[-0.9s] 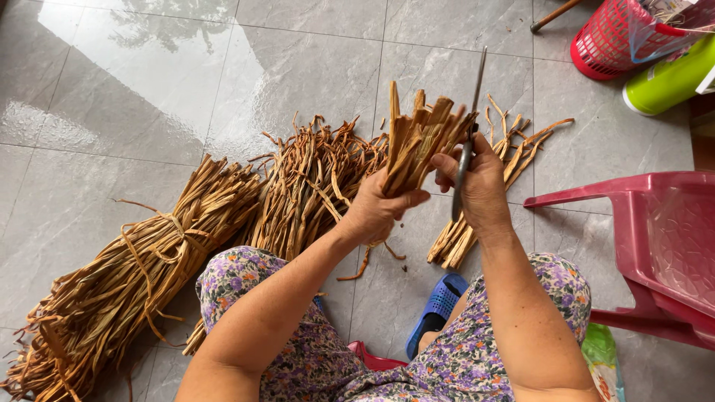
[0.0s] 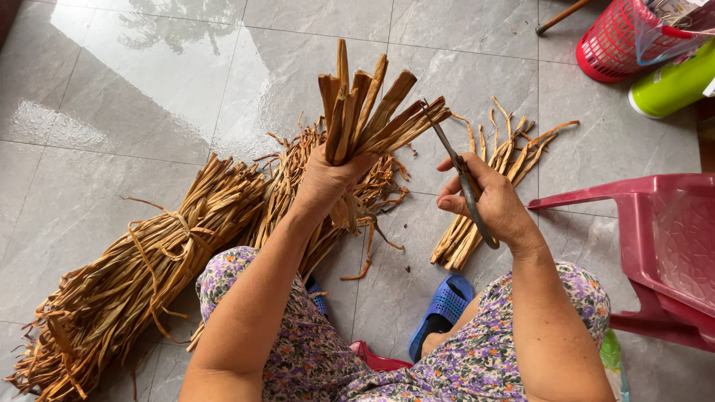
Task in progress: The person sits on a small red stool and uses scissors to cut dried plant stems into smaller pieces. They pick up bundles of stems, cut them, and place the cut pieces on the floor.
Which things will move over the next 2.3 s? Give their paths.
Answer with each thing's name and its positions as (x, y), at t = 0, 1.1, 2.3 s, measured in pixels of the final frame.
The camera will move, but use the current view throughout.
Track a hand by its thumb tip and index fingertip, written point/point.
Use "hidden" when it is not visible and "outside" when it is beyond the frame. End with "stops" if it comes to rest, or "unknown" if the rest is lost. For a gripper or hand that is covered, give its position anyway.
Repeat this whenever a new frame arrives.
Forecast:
metal scissors: (461, 170) (462, 172) (456, 152)
small bunch of dried stems: (352, 132) (342, 131) (409, 206)
left hand: (375, 157)/(368, 159) (362, 152)/(355, 156) (423, 220)/(432, 240)
right hand: (435, 202)/(442, 171) (441, 188)/(445, 189) (419, 198)/(425, 140)

